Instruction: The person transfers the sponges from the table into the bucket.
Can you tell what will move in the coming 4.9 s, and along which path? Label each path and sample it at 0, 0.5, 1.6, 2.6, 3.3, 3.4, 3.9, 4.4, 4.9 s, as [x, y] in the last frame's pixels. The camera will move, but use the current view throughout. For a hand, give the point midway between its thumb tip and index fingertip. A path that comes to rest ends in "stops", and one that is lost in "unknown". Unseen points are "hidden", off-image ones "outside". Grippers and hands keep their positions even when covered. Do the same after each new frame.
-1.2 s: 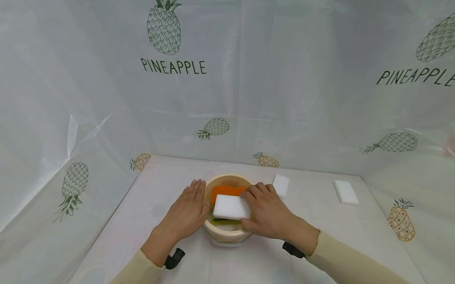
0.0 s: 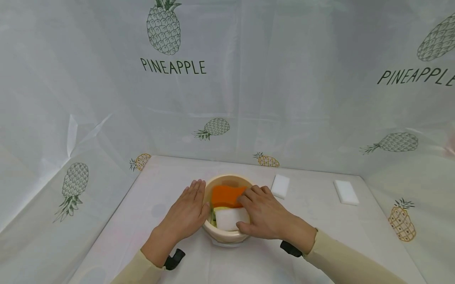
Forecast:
white rectangular sponge: [280, 185] [280, 185] [280, 185] [280, 184] [296, 185] [297, 185] [297, 185] [295, 179] [278, 165]
right hand: [239, 216] [241, 215] [287, 183] [281, 192] [305, 197] [306, 197] [306, 198] [304, 191] [290, 173]

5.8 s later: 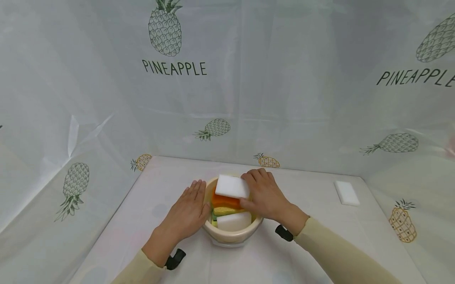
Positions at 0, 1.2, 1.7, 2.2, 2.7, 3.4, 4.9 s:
right hand: [243, 190] [239, 193] [241, 192] [277, 173] [311, 178] [346, 195] [353, 205]

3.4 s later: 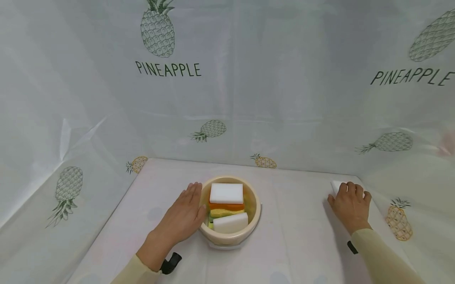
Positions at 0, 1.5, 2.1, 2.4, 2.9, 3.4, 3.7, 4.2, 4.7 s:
white rectangular sponge: [342, 191] [337, 190] [311, 185] [298, 181] [268, 172] [231, 198] [226, 210] [224, 215] [226, 205]
right hand: [343, 195] [349, 204] [324, 197] [311, 190] [283, 179] [247, 202] [240, 211] [239, 218] [241, 209]

